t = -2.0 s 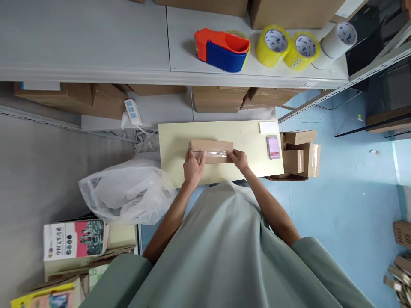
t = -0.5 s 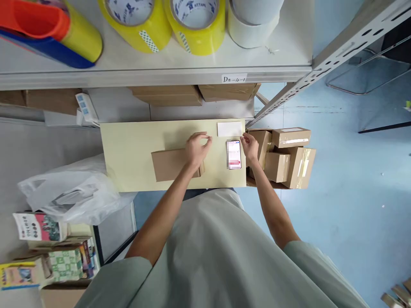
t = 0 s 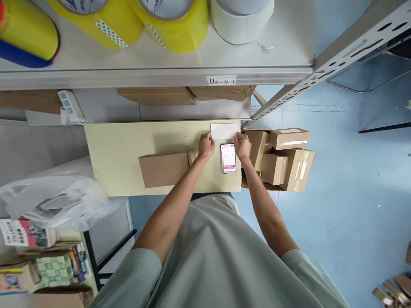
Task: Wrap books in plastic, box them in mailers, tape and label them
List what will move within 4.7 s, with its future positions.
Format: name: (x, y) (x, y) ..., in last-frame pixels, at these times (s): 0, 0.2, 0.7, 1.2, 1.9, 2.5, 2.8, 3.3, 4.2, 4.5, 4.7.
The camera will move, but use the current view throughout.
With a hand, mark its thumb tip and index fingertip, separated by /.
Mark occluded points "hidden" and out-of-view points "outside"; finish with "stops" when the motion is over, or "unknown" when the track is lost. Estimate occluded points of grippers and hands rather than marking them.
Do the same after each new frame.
white adhesive label: (223, 131) (223, 131) (223, 130) (223, 132) (225, 131) (246, 131) (267, 145) (214, 175) (65, 233) outside outside
left hand: (211, 141)/(214, 134) (212, 141)/(214, 133) (213, 135)/(213, 134) (212, 133)/(213, 133) (233, 132)/(239, 126) (226, 141)/(236, 128) (234, 142)/(235, 127) (210, 181)/(215, 178) (79, 230)/(95, 224) (18, 254)/(37, 248) outside
right hand: (234, 135)/(233, 134) (234, 137)/(233, 135) (233, 130)/(233, 137) (226, 137)/(230, 126) (237, 128)/(237, 129) (253, 133)/(251, 140) (272, 144)/(265, 150) (219, 187)/(212, 188) (106, 217)/(135, 208) (39, 236)/(87, 220) (2, 243)/(56, 225)

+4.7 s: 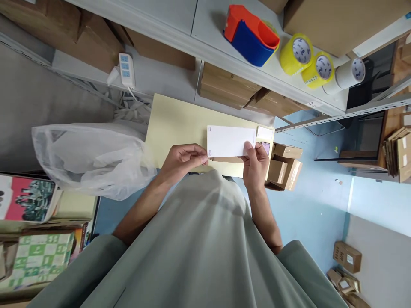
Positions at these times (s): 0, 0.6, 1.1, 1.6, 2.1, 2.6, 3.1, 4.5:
white adhesive label: (231, 141) (208, 137) (180, 141) (182, 152) (182, 152) (190, 140) (211, 147) (243, 156)
translucent label backing paper: hidden hidden hidden hidden (178, 152) (171, 137) hidden hidden
left hand: (208, 159)/(206, 162) (183, 156)/(181, 159) (177, 154)/(177, 158) (178, 158)/(180, 162) (174, 155)/(173, 158) (158, 136)/(157, 139) (95, 96)/(45, 74) (238, 156)/(230, 157)
right hand: (248, 142)/(246, 146) (226, 138)/(228, 142) (200, 143)/(210, 136) (182, 154)/(183, 157) (186, 151)/(190, 157) (200, 145)/(203, 153) (219, 147)/(219, 153) (256, 158)/(252, 161)

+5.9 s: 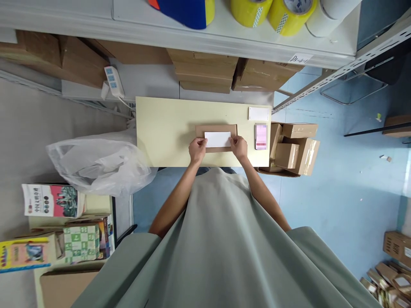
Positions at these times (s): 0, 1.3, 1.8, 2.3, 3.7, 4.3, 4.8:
small brown cardboard mailer box: (216, 138) (216, 138) (216, 137) (217, 139) (219, 141) (222, 143) (221, 151)
white adhesive label: (218, 139) (217, 139) (216, 139) (218, 140) (222, 142) (226, 138) hidden
left hand: (206, 139)/(206, 141) (205, 139)/(205, 141) (206, 139)/(206, 141) (206, 140)/(206, 143) (205, 148)/(201, 143) (197, 158)/(199, 148) (199, 151)/(198, 145)
right hand: (230, 138)/(231, 143) (229, 131)/(230, 134) (219, 138)/(221, 140) (214, 144)/(216, 147) (226, 148)/(229, 154) (233, 156)/(236, 152) (236, 156)/(238, 154)

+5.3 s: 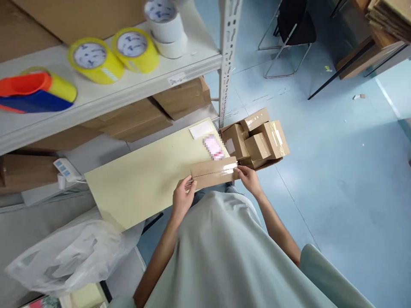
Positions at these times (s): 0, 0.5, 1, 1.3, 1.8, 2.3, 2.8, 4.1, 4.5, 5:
small brown cardboard mailer box: (215, 172) (254, 144) (265, 139) stops
green and white checkered book: outside outside outside outside outside outside outside outside outside (55, 302)
left hand: (195, 181)/(193, 176) (256, 147)/(251, 137) (256, 145)/(254, 143) (235, 166)/(235, 159) (195, 213)/(197, 203) outside outside outside outside outside/(82, 286)
right hand: (236, 169)/(233, 168) (287, 144)/(284, 141) (269, 163)/(264, 166) (256, 160)/(253, 163) (211, 188)/(211, 184) (128, 306)/(139, 283) outside outside outside/(119, 307) outside/(107, 278)

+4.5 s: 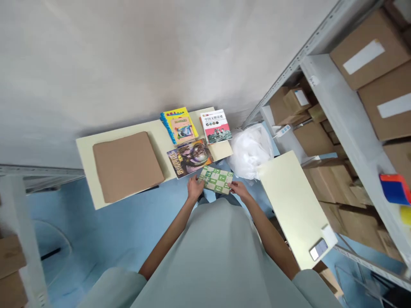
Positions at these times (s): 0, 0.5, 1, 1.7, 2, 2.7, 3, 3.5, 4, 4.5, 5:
green and white checkered book: (216, 180) (289, 181) (348, 199) (351, 202) (355, 205) (360, 211) (359, 208) (368, 212) (379, 218) (398, 220) (385, 214)
left hand: (205, 179)/(200, 173) (276, 183)/(268, 176) (332, 192)/(324, 184) (333, 196)/(327, 189) (323, 203)/(332, 198) (340, 190)/(328, 191) (344, 192)/(329, 190) (347, 205)/(335, 207) (344, 201)/(331, 195) (351, 205)/(345, 199) (345, 196)/(334, 189)
right hand: (225, 181)/(229, 184) (288, 199)/(284, 201) (340, 216)/(330, 210) (342, 207)/(333, 201) (333, 200)/(333, 198) (352, 212)/(341, 203) (347, 209)/(333, 198) (338, 206)/(327, 203) (358, 219)/(341, 209) (359, 219)/(357, 211) (356, 216)/(350, 209)

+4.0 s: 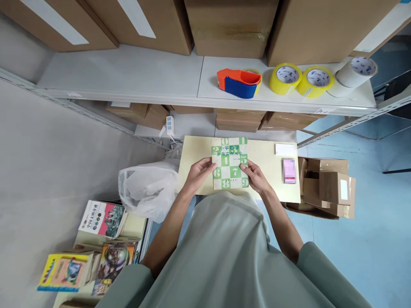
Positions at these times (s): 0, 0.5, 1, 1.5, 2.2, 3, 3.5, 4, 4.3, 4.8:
green and white checkered book: (230, 163) (224, 162) (223, 159) (223, 157) (213, 162) (178, 153) (136, 164) stops
white translucent plastic wrapping sheet: hidden hidden hidden hidden hidden hidden (137, 190) (110, 176) (114, 175) (138, 175)
left hand: (217, 164)/(217, 160) (217, 169)/(216, 161) (210, 161)/(210, 154) (215, 164)/(213, 172) (211, 171)/(211, 168) (188, 163)/(187, 152) (141, 188)/(140, 182) (110, 182)/(110, 178) (104, 188)/(109, 187) (113, 183)/(119, 182)
right hand: (241, 165)/(234, 162) (243, 162)/(236, 156) (242, 160)/(240, 151) (237, 161)/(238, 164) (231, 164)/(231, 167) (203, 157)/(203, 153) (182, 175)/(185, 173) (104, 178)/(119, 178) (111, 169)/(133, 171) (150, 159)/(166, 165)

